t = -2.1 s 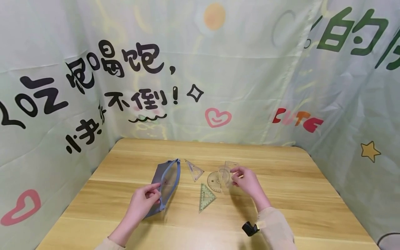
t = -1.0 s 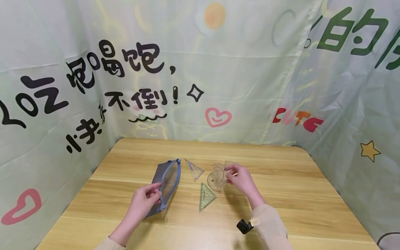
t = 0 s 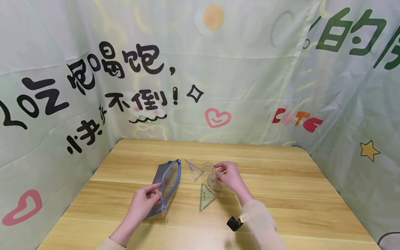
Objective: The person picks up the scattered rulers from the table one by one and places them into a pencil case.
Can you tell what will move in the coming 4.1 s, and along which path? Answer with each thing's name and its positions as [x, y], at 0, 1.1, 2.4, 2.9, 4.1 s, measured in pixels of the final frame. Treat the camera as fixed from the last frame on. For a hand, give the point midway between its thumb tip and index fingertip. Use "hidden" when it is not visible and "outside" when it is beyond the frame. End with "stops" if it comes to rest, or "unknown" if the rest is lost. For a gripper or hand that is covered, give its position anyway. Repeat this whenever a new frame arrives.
clear protractor: [208, 172] [194, 172] [177, 173] [174, 175] hidden
right hand: [218, 171] [203, 170] [185, 171] [183, 173] [190, 169]

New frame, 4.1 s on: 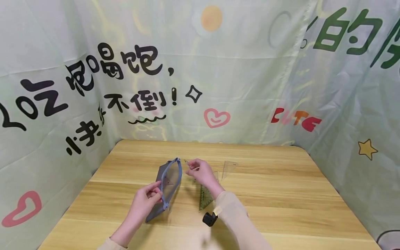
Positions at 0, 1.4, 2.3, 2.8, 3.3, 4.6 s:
right hand: [189, 169] [197, 171] [203, 179] [203, 184] [205, 190] [206, 194]

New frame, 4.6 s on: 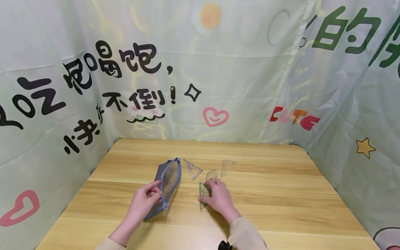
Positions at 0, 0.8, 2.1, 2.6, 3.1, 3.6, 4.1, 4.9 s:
green triangle ruler: [204, 195] [204, 195] [204, 196] [204, 195] [202, 190] [200, 187] [197, 183] [191, 178]
right hand: [205, 193] [205, 194] [208, 193] [209, 191] [209, 187] [208, 182] [205, 178] [199, 172]

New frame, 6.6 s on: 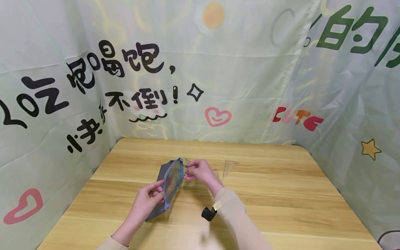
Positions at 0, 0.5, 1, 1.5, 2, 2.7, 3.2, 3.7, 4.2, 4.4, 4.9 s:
green triangle ruler: [179, 174] [176, 176] [175, 178] [173, 180] stops
right hand: [189, 169] [186, 172] [184, 173] [186, 171] [188, 169] [191, 166] [192, 163] [193, 160] [194, 162] [195, 163] [196, 166]

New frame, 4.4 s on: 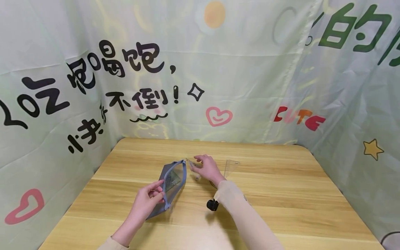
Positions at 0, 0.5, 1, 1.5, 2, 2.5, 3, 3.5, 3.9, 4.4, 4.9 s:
right hand: [195, 163] [197, 166] [198, 168] [198, 171] [199, 172] [200, 173] [200, 173] [201, 173] [201, 174] [202, 174] [204, 173]

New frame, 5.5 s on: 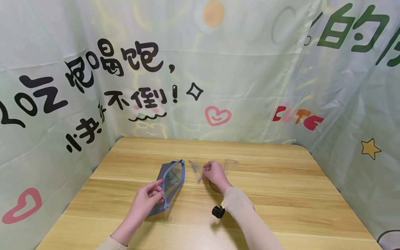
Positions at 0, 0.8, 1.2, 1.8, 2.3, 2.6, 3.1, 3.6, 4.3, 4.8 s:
clear bluish triangle ruler: [198, 171] [198, 171] [197, 171] [196, 174] [195, 179] [192, 181] [188, 180] [185, 180] [181, 179] [178, 180]
right hand: [206, 172] [207, 173] [207, 175] [205, 177] [203, 182] [200, 183] [197, 182] [194, 180] [190, 179] [186, 180]

